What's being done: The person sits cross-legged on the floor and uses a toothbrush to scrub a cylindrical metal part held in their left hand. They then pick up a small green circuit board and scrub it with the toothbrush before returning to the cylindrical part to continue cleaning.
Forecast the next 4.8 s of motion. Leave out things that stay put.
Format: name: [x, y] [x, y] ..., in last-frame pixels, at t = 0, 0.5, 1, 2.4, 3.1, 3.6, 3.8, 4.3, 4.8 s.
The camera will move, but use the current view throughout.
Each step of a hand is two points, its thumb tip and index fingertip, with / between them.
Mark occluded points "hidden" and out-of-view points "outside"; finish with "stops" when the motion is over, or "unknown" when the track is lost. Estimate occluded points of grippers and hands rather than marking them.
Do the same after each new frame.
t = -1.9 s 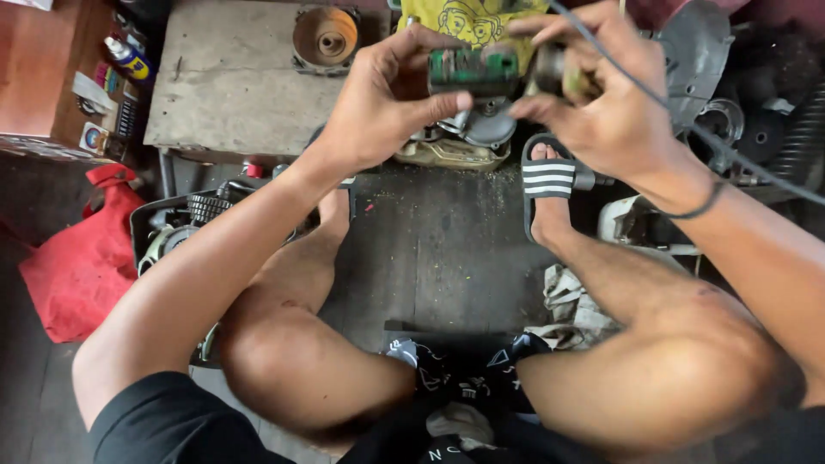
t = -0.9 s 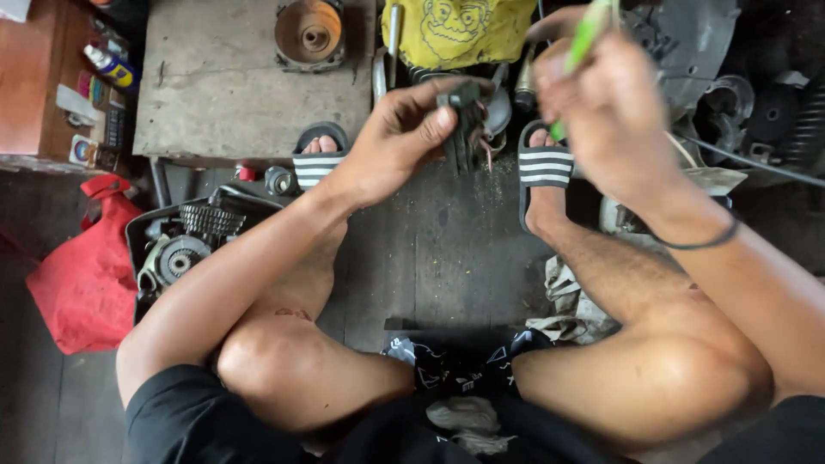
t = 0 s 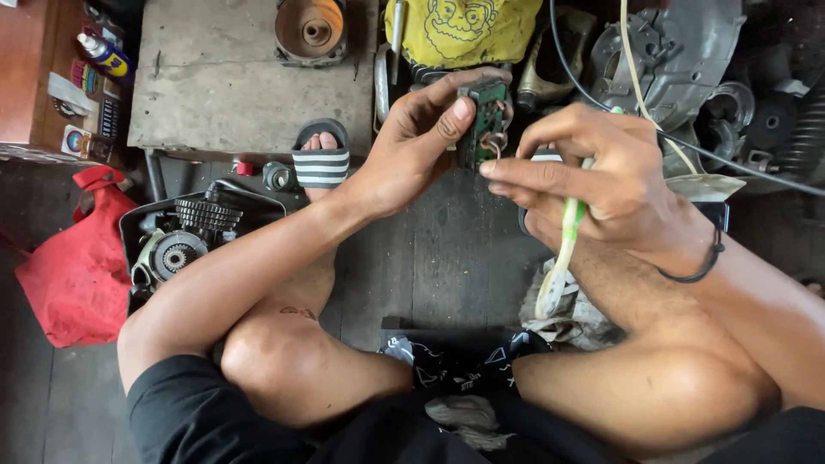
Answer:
green and white toothbrush: [572, 217] [562, 228] [579, 223] [539, 117] [549, 107] [547, 112] [548, 117] [536, 122] [523, 132]
green circuit board in black casing: [482, 124] [478, 117] [476, 118] [464, 125] [453, 117] [465, 132] [454, 127] [455, 116] [454, 119]
left hand: [467, 112]/[498, 77] [464, 105]/[490, 67] [465, 109]/[495, 71] [447, 87]/[498, 76] [433, 78]/[487, 64] [447, 91]/[501, 80] [439, 88]/[494, 76] [436, 74]/[492, 60] [434, 76]/[492, 67]
right hand: [506, 182]/[491, 173] [515, 188]/[487, 191] [517, 177]/[503, 169] [543, 126]/[543, 105] [542, 119]/[553, 99] [542, 120]/[548, 99] [548, 128]/[545, 112] [536, 136]/[539, 120] [523, 150]/[519, 138]

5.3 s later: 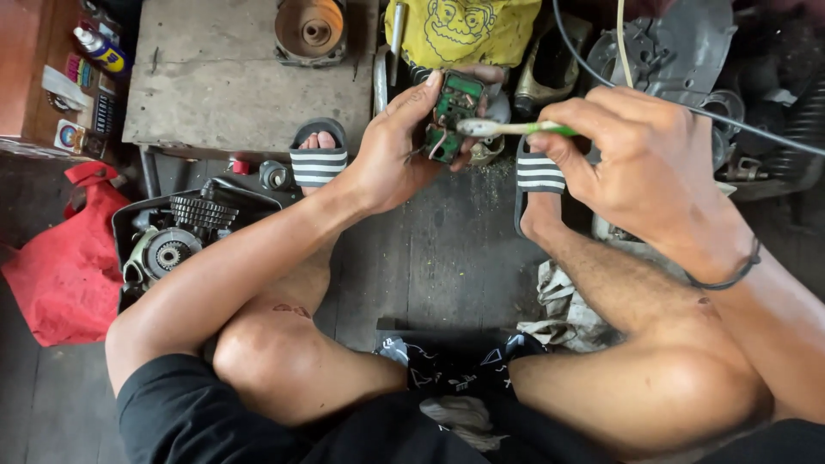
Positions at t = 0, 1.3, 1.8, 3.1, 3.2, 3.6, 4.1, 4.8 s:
green and white toothbrush: [539, 129] [524, 146] [517, 149] [577, 74] [577, 77] [542, 123] [544, 129] [587, 104]
green circuit board in black casing: [454, 117] [461, 119] [463, 116] [469, 112] [473, 114] [478, 115] [479, 108] [477, 124]
left hand: [436, 75]/[493, 71] [443, 77]/[499, 81] [447, 74]/[496, 79] [455, 147]/[490, 76] [471, 155]/[494, 67] [478, 158]/[490, 60] [476, 156]/[493, 66] [480, 157]/[492, 94]
right hand: [544, 139]/[547, 127] [545, 131]/[542, 129] [532, 134]/[528, 134] [573, 82]/[569, 66] [564, 89]/[574, 56] [559, 126]/[558, 134] [565, 136]/[552, 131] [590, 119]/[593, 105]

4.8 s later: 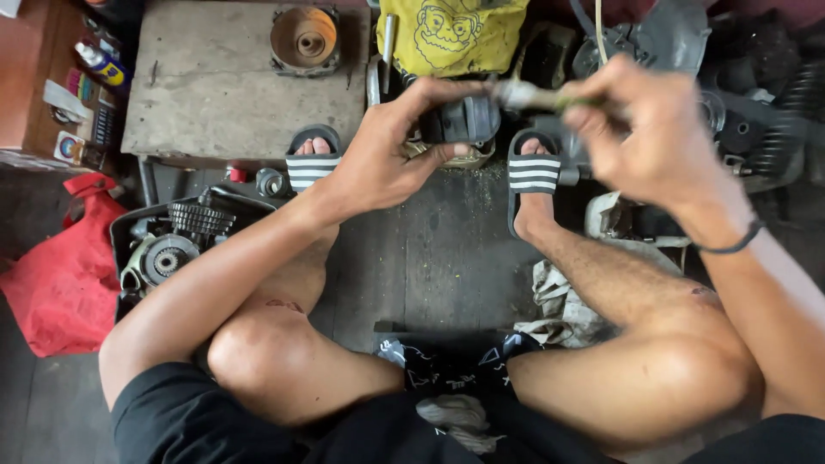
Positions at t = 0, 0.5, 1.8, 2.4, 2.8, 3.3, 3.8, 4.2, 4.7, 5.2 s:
green and white toothbrush: [570, 99] [543, 122] [521, 85] [525, 91] [516, 92] [518, 94] [524, 78] [529, 79] [525, 83] [522, 82]
green circuit board in black casing: [462, 121] [463, 131] [465, 124] [467, 111] [461, 115] [464, 117] [467, 113] [467, 117] [461, 99] [459, 102]
left hand: [466, 154]/[475, 90] [460, 164]/[485, 100] [451, 158]/[468, 109] [463, 143]/[467, 85] [460, 141]/[459, 88] [459, 141]/[463, 89] [455, 140]/[466, 92] [457, 142]/[470, 96] [454, 127]/[457, 76] [456, 130]/[454, 76]
right hand: [573, 113]/[576, 100] [557, 130]/[555, 117] [486, 125]/[492, 117] [485, 128]/[490, 100] [486, 126]/[484, 101] [490, 133]/[490, 114] [490, 114]/[487, 81] [493, 112]/[490, 100] [485, 121]/[493, 117] [484, 117]/[486, 109]

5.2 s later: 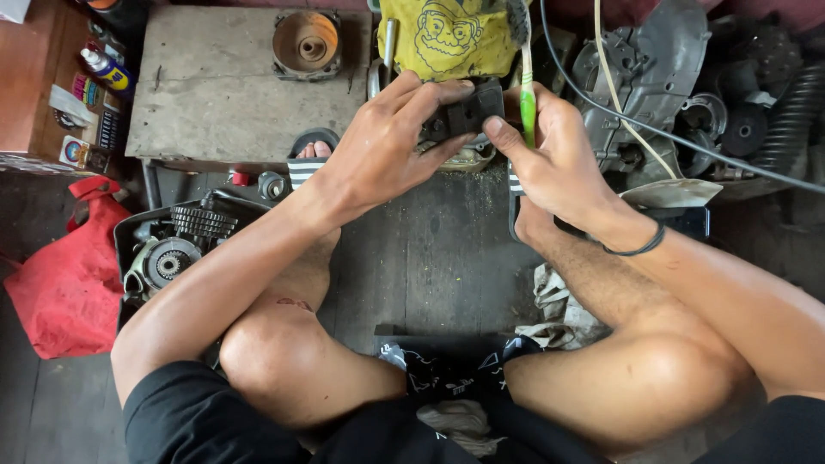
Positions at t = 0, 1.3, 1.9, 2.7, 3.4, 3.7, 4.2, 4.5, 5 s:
green and white toothbrush: [527, 93] [511, 82] [516, 80] [517, 92] [464, 80] [452, 88] [438, 119] [434, 116] [409, 110]
green circuit board in black casing: [467, 112] [463, 79] [463, 82] [465, 92] [418, 79] [412, 88] [386, 115] [392, 122] hidden
grey cylindrical metal part: hidden hidden hidden hidden [438, 135] [438, 135] [438, 135] [438, 135] [395, 129]
left hand: [463, 138]/[462, 87] [445, 116]/[434, 104] [452, 129]/[438, 107] [453, 135]/[431, 122] [416, 96]/[404, 98] [410, 108]/[402, 111] [398, 131]/[385, 129] [397, 134]/[387, 132] [406, 113]/[409, 125]
right hand: [491, 127]/[492, 119] [460, 123]/[480, 101] [472, 118]/[476, 93] [477, 130]/[478, 108] [432, 92]/[446, 86] [429, 106]/[433, 101] [436, 157]/[452, 119] [432, 150]/[455, 121] [396, 157]/[405, 98]

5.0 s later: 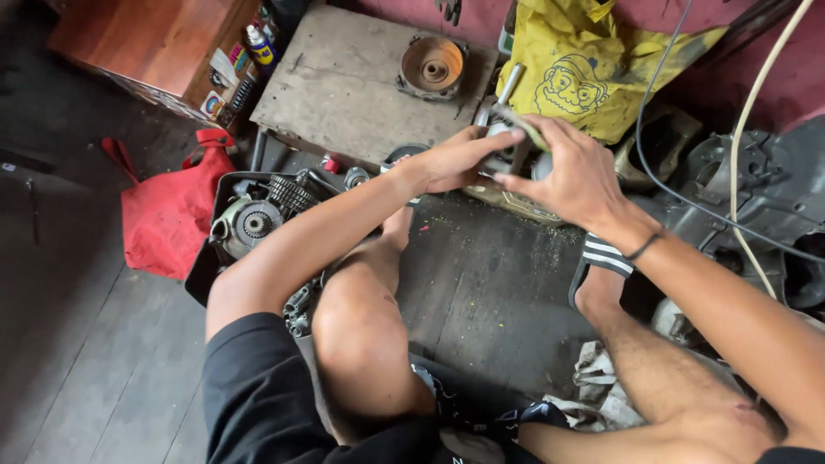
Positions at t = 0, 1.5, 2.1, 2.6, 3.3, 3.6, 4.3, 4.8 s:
green and white toothbrush: [528, 130] [577, 196] [589, 192] [595, 206] [568, 218] [603, 196] [571, 213] [575, 210]
grey cylindrical metal part: [503, 144] [518, 157] [526, 163] [523, 161] [524, 166] [522, 165] [515, 165] [514, 164]
left hand: [524, 133]/[516, 144] [526, 196]/[544, 128] [532, 202]/[551, 130] [527, 200]/[548, 134] [534, 204]/[551, 139] [530, 203]/[551, 138] [526, 205]/[546, 140] [522, 204]/[543, 136]
right hand: [501, 172]/[527, 118] [598, 221]/[582, 178] [614, 215]/[598, 184] [603, 226]/[590, 194] [600, 240]/[588, 205] [611, 225]/[597, 185] [584, 239]/[579, 211] [592, 245]/[573, 202]

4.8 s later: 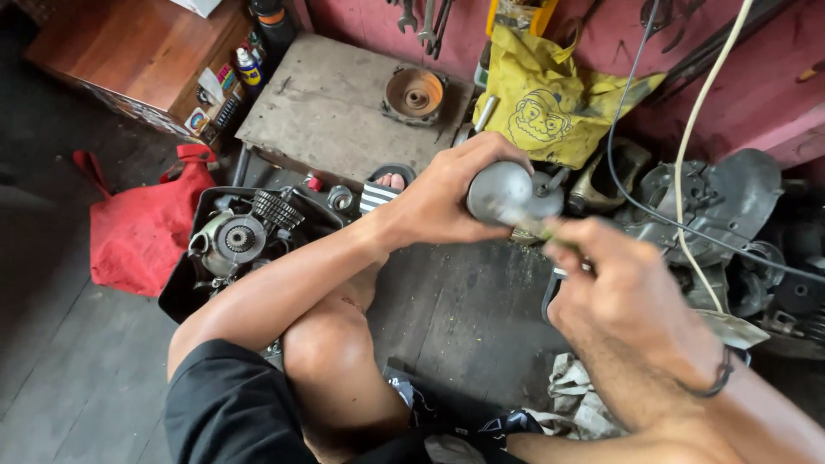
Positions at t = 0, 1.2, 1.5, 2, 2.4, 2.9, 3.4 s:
green and white toothbrush: [552, 236] [541, 236] [560, 227] [552, 230] [535, 244] [550, 237] [550, 235]
right hand: [567, 268]/[550, 229] [563, 273]/[543, 234] [576, 253]/[563, 220] [566, 257]/[553, 219] [561, 268]/[550, 235] [561, 260]/[551, 229] [564, 261]/[551, 228]

